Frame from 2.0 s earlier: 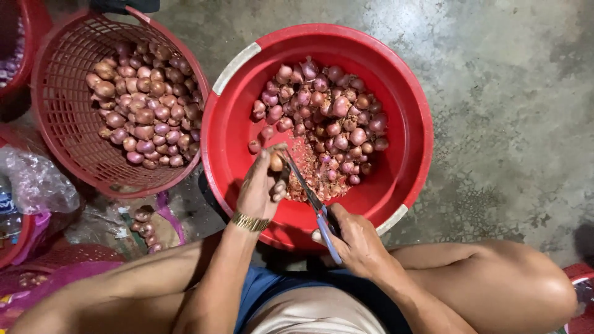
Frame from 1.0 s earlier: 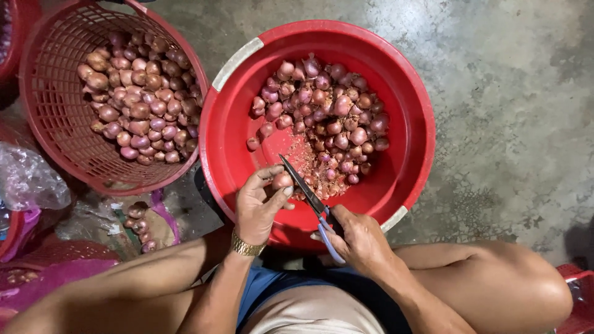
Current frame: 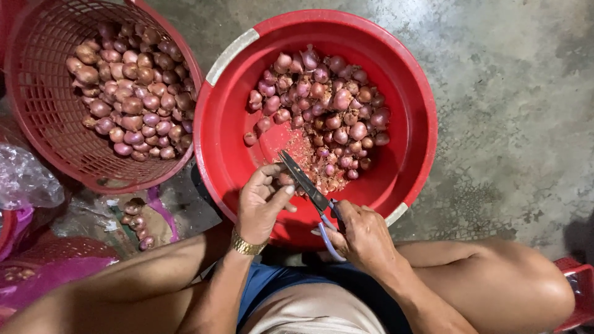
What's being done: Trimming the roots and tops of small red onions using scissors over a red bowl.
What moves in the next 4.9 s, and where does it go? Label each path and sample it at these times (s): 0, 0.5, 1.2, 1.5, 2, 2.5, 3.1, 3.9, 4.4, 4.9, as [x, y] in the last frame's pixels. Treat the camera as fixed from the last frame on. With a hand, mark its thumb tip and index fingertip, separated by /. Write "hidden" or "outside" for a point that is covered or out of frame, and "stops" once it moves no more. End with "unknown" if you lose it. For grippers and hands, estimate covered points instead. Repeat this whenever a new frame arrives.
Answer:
scissors with lavender-blue handles: [318, 199] [318, 200] [320, 208] [320, 208] [316, 210] [322, 204] [310, 208] [334, 190] [328, 193] [315, 210]
small brownish-red onion: [284, 180] [275, 188] [282, 186] [272, 184] [280, 187] [274, 180] [279, 188] hidden hidden hidden
small purple-red onion: [264, 124] [264, 124] [264, 124] [264, 124] [264, 124] [264, 124] [264, 124] [275, 131] [282, 136] [282, 191]
left hand: [290, 192]/[284, 167] [284, 197]/[283, 166] [278, 189]/[296, 170] [260, 182]/[284, 159] [270, 185]/[297, 165] [267, 175]/[278, 176] [266, 174]/[278, 191] [272, 123]/[266, 118] [284, 137]/[286, 118] [291, 204]/[277, 180]
right hand: [321, 229]/[341, 222] [314, 244]/[339, 196] [323, 232]/[339, 234] [316, 247]/[340, 231] [321, 238]/[336, 228] [321, 232]/[338, 230] [313, 240]/[328, 220] [329, 214]/[334, 221] [323, 219]/[332, 216] [316, 238]/[329, 230]

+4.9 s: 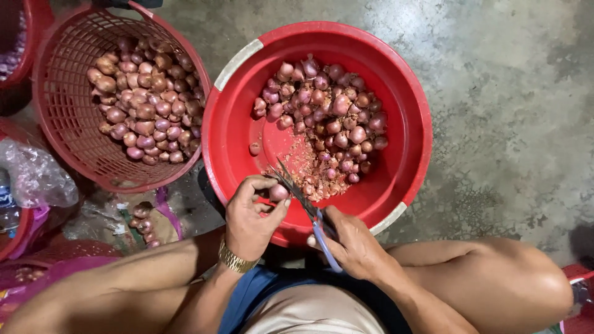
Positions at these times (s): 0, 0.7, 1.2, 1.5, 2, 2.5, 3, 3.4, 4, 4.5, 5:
small purple-red onion: [278, 192] [278, 184] [273, 185] [271, 186] [277, 193] [280, 189] [277, 183] [278, 183] [273, 183] [274, 176] [278, 185]
left hand: [287, 206]/[273, 183] [286, 195]/[272, 173] [285, 196]/[275, 174] [276, 191]/[269, 174] [268, 191]/[279, 177] [273, 183]/[279, 193] [291, 195]/[281, 177] [292, 197]/[280, 175] [285, 198]/[269, 179] [286, 190]/[274, 164] [281, 189]/[286, 175]
right hand: [312, 239]/[325, 232] [305, 233]/[324, 238] [303, 232]/[322, 239] [301, 239]/[319, 229] [299, 244]/[322, 223] [305, 234]/[322, 232] [300, 236]/[327, 218] [305, 232]/[323, 230] [302, 241]/[326, 218] [309, 236]/[328, 228] [306, 237]/[331, 213]

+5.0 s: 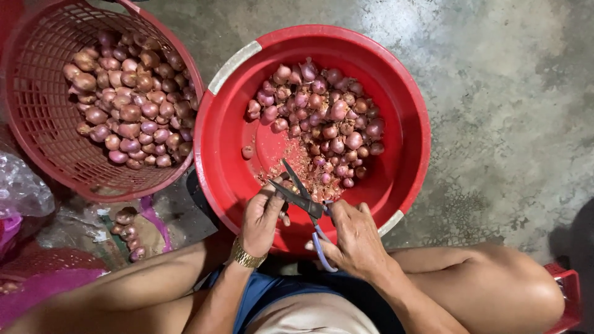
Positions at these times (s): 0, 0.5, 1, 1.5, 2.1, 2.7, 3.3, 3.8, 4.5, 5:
small purple-red onion: [281, 193] [280, 193] [275, 186] [275, 188] [276, 191] [272, 195] [274, 194] [259, 193] [279, 198] [282, 200]
left hand: [282, 197]/[287, 180] [270, 192]/[282, 182] [284, 201]/[276, 175] [279, 203]/[274, 175] [283, 204]/[280, 179] [279, 204]/[277, 181] [282, 203]/[278, 193] [246, 178]/[263, 183] [274, 194]/[284, 180] [273, 194]/[280, 203]
right hand: [307, 246]/[333, 221] [314, 234]/[331, 235] [305, 249]/[328, 216] [316, 239]/[330, 230] [314, 239]/[332, 209] [318, 243]/[331, 215] [320, 241]/[333, 229] [317, 239]/[334, 235] [305, 254]/[327, 216] [306, 259]/[330, 226]

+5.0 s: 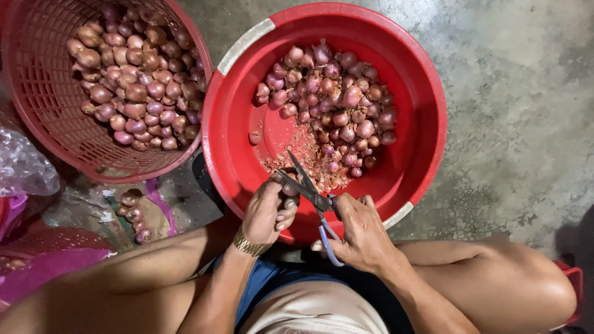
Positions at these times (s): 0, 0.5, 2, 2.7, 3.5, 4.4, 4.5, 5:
scissors with lavender-blue handles: [317, 201] [319, 204] [407, 177] [394, 174] [347, 160] [342, 187] [350, 203] [371, 219]
small red onion: [254, 137] [254, 137] [254, 137] [254, 137] hidden [309, 218] [309, 231] [328, 264]
left hand: [279, 181]/[286, 191] [279, 177]/[287, 189] [336, 133]/[329, 128] [303, 146]/[310, 135] [272, 118]/[276, 138] [297, 205]/[303, 199] [298, 215]/[306, 208] [327, 246]/[337, 230]
right hand: [311, 248]/[336, 216] [317, 237]/[334, 214] [382, 197]/[375, 209] [366, 203]/[364, 205] [328, 194]/[335, 191] [313, 227]/[326, 208] [311, 243]/[327, 218] [336, 258]/[349, 236]

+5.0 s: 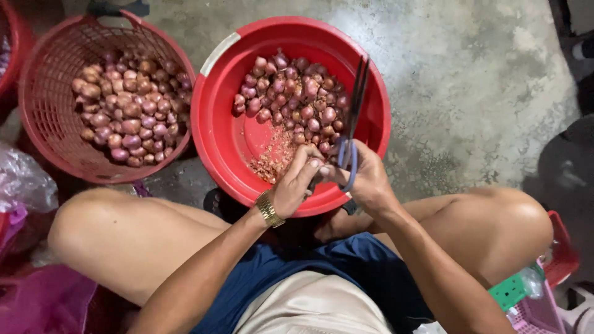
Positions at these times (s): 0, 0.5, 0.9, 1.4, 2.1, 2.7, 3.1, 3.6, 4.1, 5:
scissors with lavender-blue handles: [350, 130] [378, 148] [339, 151] [313, 175] [313, 176] [316, 166] [312, 171] [311, 168] [312, 167] [316, 164]
small red onion: [316, 173] [319, 173] [320, 173] [294, 147] [298, 160] [288, 136] [288, 143] [284, 138] [293, 145] [300, 140]
left hand: [315, 160]/[322, 158] [341, 172]/[344, 174] [316, 170]/[317, 187] [280, 148]/[296, 148] [294, 156]/[296, 166] [278, 133]/[293, 141] [279, 136]/[283, 146] [271, 135]/[287, 137] [291, 143]/[291, 146] [301, 158]/[294, 143]
right hand: [323, 170]/[333, 153] [346, 186]/[358, 172] [333, 186]/[338, 171] [311, 202]/[327, 178] [311, 191]/[324, 195] [311, 183]/[327, 190] [310, 188]/[321, 190] [308, 194]/[323, 184] [311, 188]/[328, 184] [317, 184]/[334, 183]

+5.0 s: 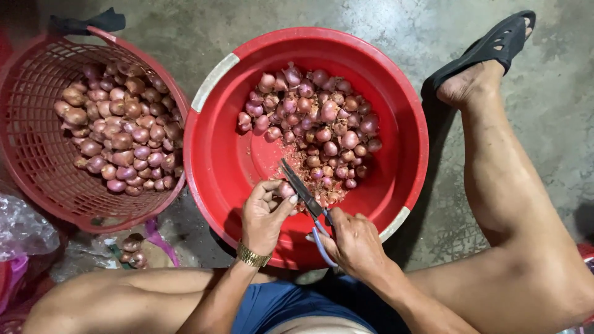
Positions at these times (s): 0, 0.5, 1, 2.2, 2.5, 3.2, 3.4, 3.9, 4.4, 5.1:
scissors with lavender-blue handles: [313, 206] [310, 212] [312, 214] [311, 212] [309, 216] [311, 207] [310, 212] [297, 220] [301, 219] [301, 217]
small red onion: [286, 190] [280, 193] [281, 193] [274, 189] [272, 193] [265, 201] [257, 200] [267, 197] [269, 203] [269, 211]
left hand: [294, 203]/[283, 184] [290, 205]/[276, 189] [290, 205]/[275, 189] [284, 203]/[278, 179] [281, 196]/[274, 201] [260, 186]/[273, 196] [249, 183]/[261, 189] [257, 187]/[266, 185] [257, 190]/[267, 207] [264, 198]/[268, 213]
right hand: [316, 232]/[336, 227] [313, 237]/[333, 233] [313, 241]/[331, 238] [310, 248]/[332, 223] [309, 245]/[333, 237] [314, 236]/[333, 230] [314, 241]/[331, 233] [300, 258]/[318, 218] [307, 250]/[323, 233] [308, 248]/[322, 216]

